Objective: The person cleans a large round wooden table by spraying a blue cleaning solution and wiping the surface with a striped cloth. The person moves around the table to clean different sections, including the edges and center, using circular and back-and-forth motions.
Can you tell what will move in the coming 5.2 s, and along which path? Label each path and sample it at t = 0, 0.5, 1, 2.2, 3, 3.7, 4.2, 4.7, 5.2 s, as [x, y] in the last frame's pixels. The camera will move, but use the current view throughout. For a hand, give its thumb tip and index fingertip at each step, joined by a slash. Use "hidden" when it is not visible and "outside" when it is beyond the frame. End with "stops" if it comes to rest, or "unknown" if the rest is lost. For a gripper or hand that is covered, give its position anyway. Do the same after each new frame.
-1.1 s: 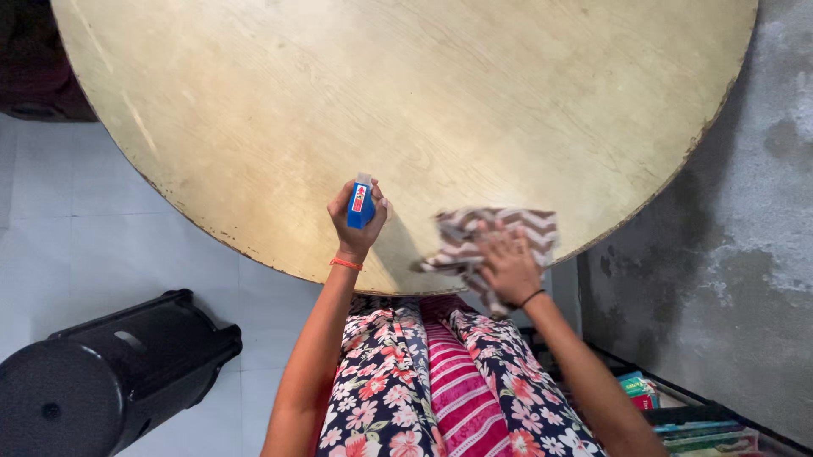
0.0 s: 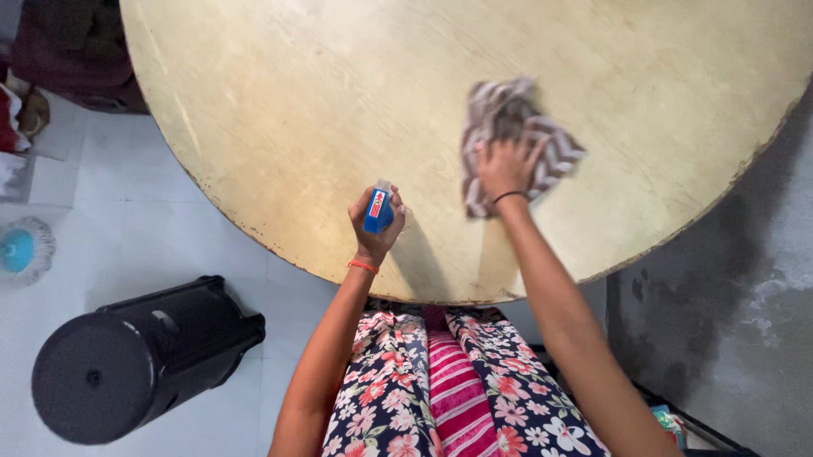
brown and white striped cloth: [514, 149] [569, 138] [465, 142] [580, 181] [517, 223] [528, 214] [570, 190] [562, 216] [488, 221]
right hand: [479, 146]/[498, 135] [541, 135]/[565, 110] [439, 147]/[446, 112] [552, 179]/[574, 153] [488, 223]/[504, 211] [495, 206]/[517, 183] [542, 180]/[577, 154] [530, 215]/[551, 175] [456, 242]/[454, 218]

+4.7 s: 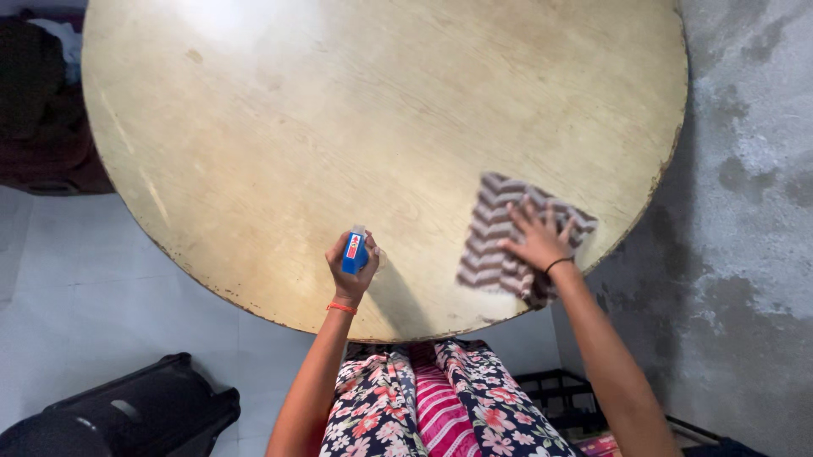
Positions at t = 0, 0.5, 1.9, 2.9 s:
brown and white striped cloth: [521, 240] [456, 253] [495, 272] [449, 226]
right hand: [493, 242]/[505, 205] [430, 276]/[424, 254] [458, 279]/[465, 248] [422, 227]/[437, 200]

